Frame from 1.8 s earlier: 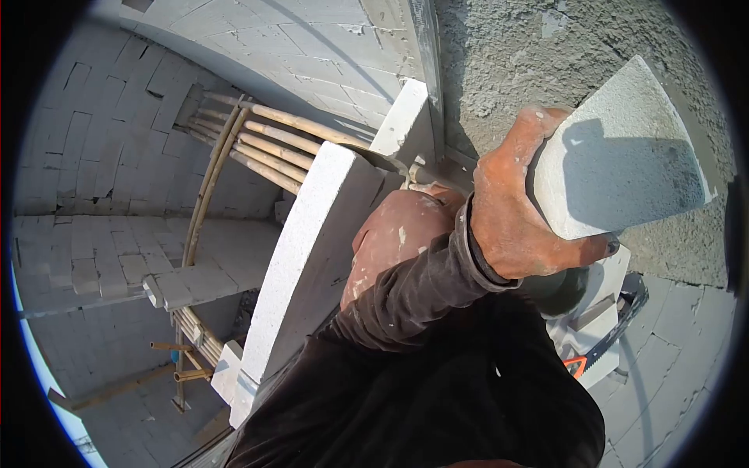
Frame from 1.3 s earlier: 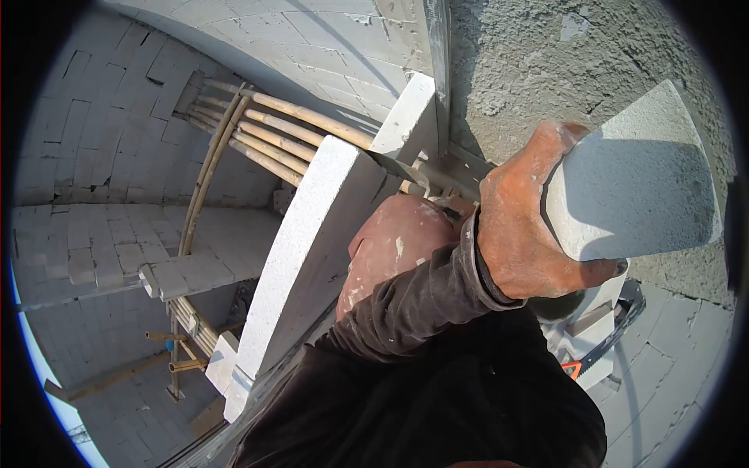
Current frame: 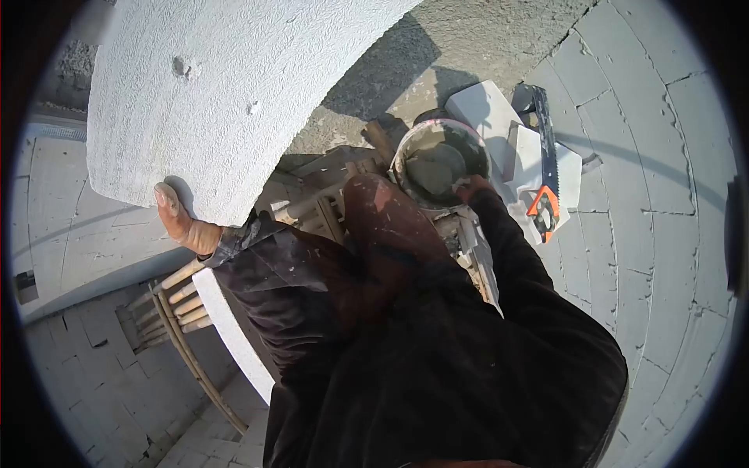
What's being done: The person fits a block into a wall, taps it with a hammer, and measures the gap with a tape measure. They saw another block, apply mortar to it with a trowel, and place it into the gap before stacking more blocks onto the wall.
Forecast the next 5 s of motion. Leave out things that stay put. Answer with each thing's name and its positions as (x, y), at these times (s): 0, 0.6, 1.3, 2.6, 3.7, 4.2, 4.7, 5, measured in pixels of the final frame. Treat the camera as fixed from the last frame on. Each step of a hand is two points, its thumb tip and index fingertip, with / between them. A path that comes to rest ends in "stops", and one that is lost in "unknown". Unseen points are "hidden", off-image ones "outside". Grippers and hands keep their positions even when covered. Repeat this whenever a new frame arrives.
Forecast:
white aerated concrete block: (217, 94) (293, 13) (282, 10) (282, 6) (250, 7) (271, 2) outside (240, 4)
mortar-covered trowel: (451, 184) hidden (631, 27) hidden (445, 177) hidden hidden hidden
left hand: (156, 196)/(164, 168) (200, 160)/(220, 119) (203, 142)/(223, 93) (206, 144)/(231, 90) (194, 147)/(218, 94) (201, 168)/(205, 95) unknown
right hand: (455, 187)/(460, 180) (557, 40)/(546, 7) (557, 114)/(574, 88) unknown

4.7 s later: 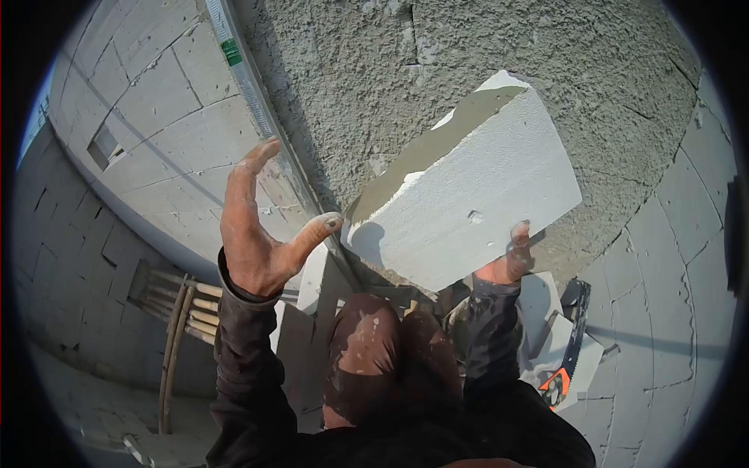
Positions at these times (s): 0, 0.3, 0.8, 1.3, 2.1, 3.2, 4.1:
white aerated concrete block: (468, 187) (440, 172) (392, 97) (184, 128) (211, 232) (260, 236) (250, 232)
left hand: (340, 228)/(294, 156) (403, 301)/(370, 277) (347, 198)/(290, 165) (235, 176)/(171, 180) (204, 251)/(190, 239) (252, 238)/(241, 232) (235, 231)/(225, 214)
right hand: (524, 228)/(507, 193) (487, 216)/(479, 198) (412, 166)/(426, 123) (168, 234)/(234, 82) (460, 91)/(470, 72) (494, 98)/(468, 93) (464, 94)/(471, 66)

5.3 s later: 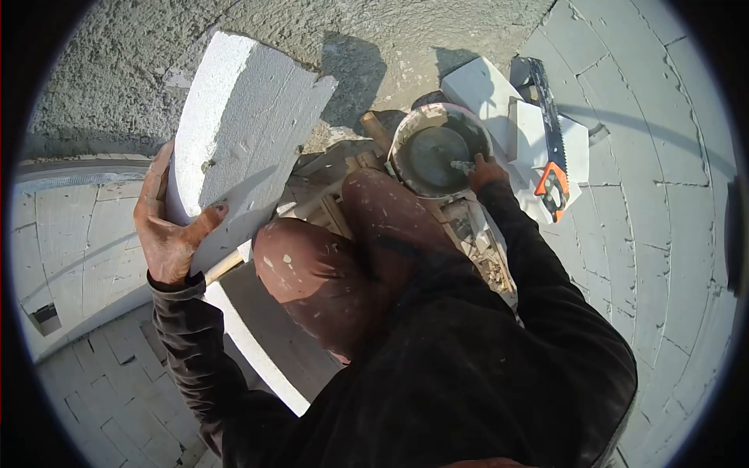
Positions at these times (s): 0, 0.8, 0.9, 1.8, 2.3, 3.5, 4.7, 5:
white aerated concrete block: (243, 140) (311, 130) (309, 130) (288, 153) (289, 151) (161, 215) (150, 245) (158, 240)
mortar-covered trowel: (454, 164) (475, 195) (484, 205) (402, 60) (403, 56) (421, 94) (411, 97) (409, 93)
left hand: (220, 206)/(179, 143) (294, 163)/(270, 117) (294, 165)/(270, 119) (276, 186)/(248, 144) (276, 185)/(249, 144) (163, 261)/(118, 218) (145, 261)/(118, 255) (151, 257)/(125, 250)
right hand: (469, 170)/(478, 160) (522, 234)/(512, 214) (530, 243)/(524, 224) (423, 154)/(435, 134) (395, 144)/(407, 124) (444, 146)/(455, 131) (443, 146)/(452, 126) (439, 144)/(451, 125)

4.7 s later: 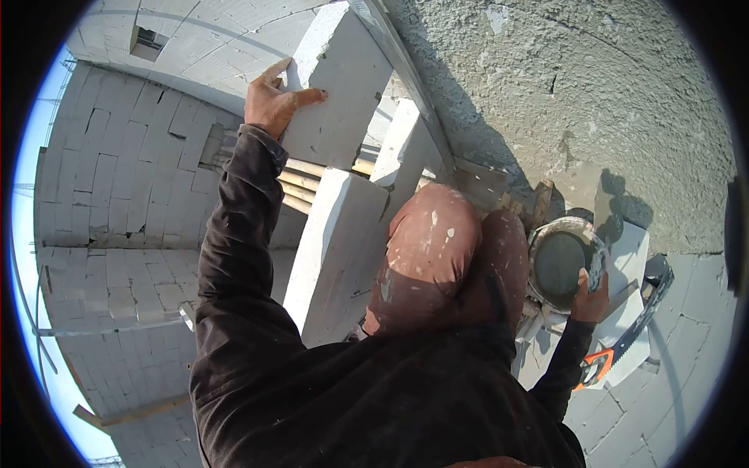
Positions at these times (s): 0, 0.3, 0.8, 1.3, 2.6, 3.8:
white aerated concrete block: (336, 88) (342, 91) (333, 91) (335, 95) (257, 78) (526, 168)
mortar-covered trowel: (607, 220) (610, 217) (605, 203) (602, 181) (600, 177) (588, 201)
left hand: (320, 93)/(295, 62) (326, 96)/(302, 65) (336, 89)/(305, 47) (330, 92)/(312, 49) (243, 73)/(221, 54) (505, 181)/(508, 132)
right hand: (585, 269)/(601, 262) (585, 265)/(601, 261) (584, 254)/(605, 246) (588, 241)/(607, 234) (593, 234)/(611, 226) (562, 259)/(574, 254)

